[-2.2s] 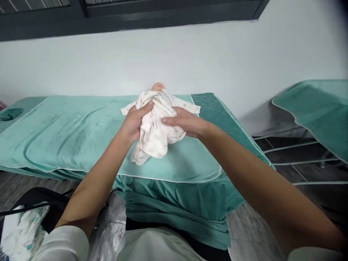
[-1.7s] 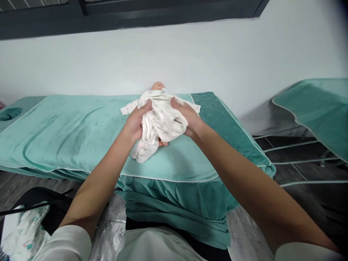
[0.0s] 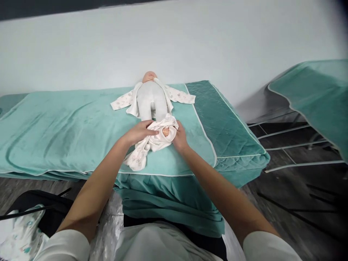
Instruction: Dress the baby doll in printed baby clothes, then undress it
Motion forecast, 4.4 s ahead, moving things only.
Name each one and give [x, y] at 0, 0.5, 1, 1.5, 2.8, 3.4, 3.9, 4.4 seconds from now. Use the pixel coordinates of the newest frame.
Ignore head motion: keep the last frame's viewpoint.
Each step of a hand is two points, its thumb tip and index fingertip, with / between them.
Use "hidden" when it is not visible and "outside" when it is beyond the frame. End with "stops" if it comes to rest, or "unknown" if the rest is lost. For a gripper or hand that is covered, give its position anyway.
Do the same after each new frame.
baby doll: [152, 100] [152, 95] stops
printed baby pants: [154, 141] [156, 136] [158, 130] [155, 123] [155, 117] stops
left hand: [161, 133]/[161, 127] [164, 121]/[162, 121] [163, 120]/[165, 113] [158, 108]/[154, 107] [156, 108]/[155, 105] [151, 100]/[150, 102] [155, 106]/[154, 104] [152, 103]/[151, 105]
right hand: [166, 127]/[168, 125] [165, 122]/[165, 119] [170, 117]/[170, 113] [169, 110]/[169, 106] [158, 104]/[157, 108] [154, 102]/[151, 105] [156, 101]/[153, 105] [152, 107]/[150, 105]

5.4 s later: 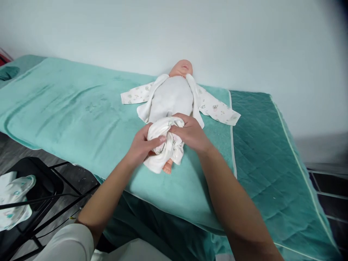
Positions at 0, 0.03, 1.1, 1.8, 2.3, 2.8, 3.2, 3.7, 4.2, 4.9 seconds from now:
printed baby pants: [165, 144] [165, 146] [163, 161] [164, 159] [159, 152] [157, 140] [158, 138] stops
left hand: [166, 138]/[162, 132] [167, 141]/[161, 136] [144, 162]/[144, 165] [146, 159]/[144, 161] [140, 138]/[142, 137] [149, 115]/[150, 116] [147, 114]/[148, 110] [145, 141]/[142, 150] [144, 132]/[141, 141] [139, 106]/[138, 106]
right hand: [166, 128]/[167, 125] [166, 129]/[167, 127] [162, 141]/[160, 142] [162, 142]/[159, 142] [159, 141]/[159, 143] [164, 129]/[166, 130] [165, 125]/[166, 124] [160, 134]/[161, 126] [165, 128]/[163, 125] [168, 120]/[166, 121]

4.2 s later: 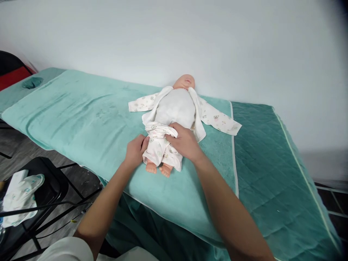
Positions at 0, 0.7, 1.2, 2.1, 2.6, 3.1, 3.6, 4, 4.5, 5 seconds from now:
printed baby shirt: [199, 109] [199, 109] [197, 109] [196, 108] [197, 108] [198, 108] [202, 112] [204, 116] [199, 105] [199, 105]
left hand: [148, 137]/[145, 145] [145, 114]/[144, 113] [147, 112]/[145, 113] [130, 113]/[127, 106] [136, 114]/[139, 109] [137, 114]/[140, 109] [148, 115]/[150, 114] [148, 117]/[151, 116] [157, 120]/[155, 120] [156, 130]/[157, 128]
right hand: [168, 134]/[166, 131] [171, 127]/[169, 128] [196, 123]/[202, 121] [196, 118]/[200, 122] [196, 119]/[201, 123] [201, 119]/[208, 120] [222, 122]/[218, 118] [221, 137]/[219, 137] [178, 130]/[178, 133] [171, 139]/[171, 137]

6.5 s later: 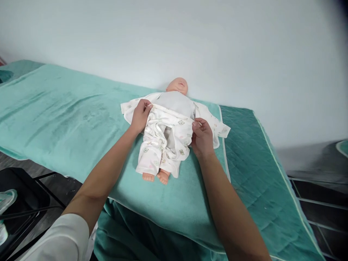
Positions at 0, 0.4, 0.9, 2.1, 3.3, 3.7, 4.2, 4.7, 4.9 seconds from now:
left hand: [151, 105]/[150, 106] [154, 110]/[152, 111] [154, 112]/[155, 109] [160, 111]/[160, 108] [164, 104]/[159, 107] [164, 98]/[159, 100] [164, 104]/[163, 106] [162, 96]/[159, 97] [163, 96]/[158, 97]
right hand: [192, 122]/[196, 121] [186, 127]/[189, 122] [188, 122]/[191, 120] [189, 123]/[192, 119] [180, 113]/[185, 117] [182, 102]/[185, 107] [186, 114]/[186, 110] [186, 106]/[189, 106] [184, 104]/[189, 105]

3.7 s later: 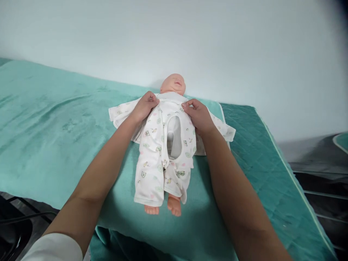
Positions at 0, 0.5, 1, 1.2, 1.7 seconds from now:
left hand: [159, 100]/[154, 103] [160, 108]/[158, 110] [157, 98]/[153, 99] [157, 97]/[152, 98] [152, 107]/[149, 109]
right hand: [181, 105]/[184, 109] [187, 120]/[186, 114] [185, 109]/[189, 109] [183, 106]/[188, 107] [190, 118]/[190, 120]

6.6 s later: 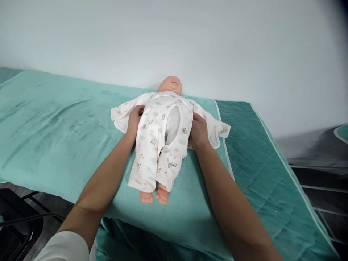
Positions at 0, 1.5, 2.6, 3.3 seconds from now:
left hand: [145, 112]/[148, 109] [156, 95]/[152, 97] [139, 131]/[144, 128] [142, 130]/[143, 128]

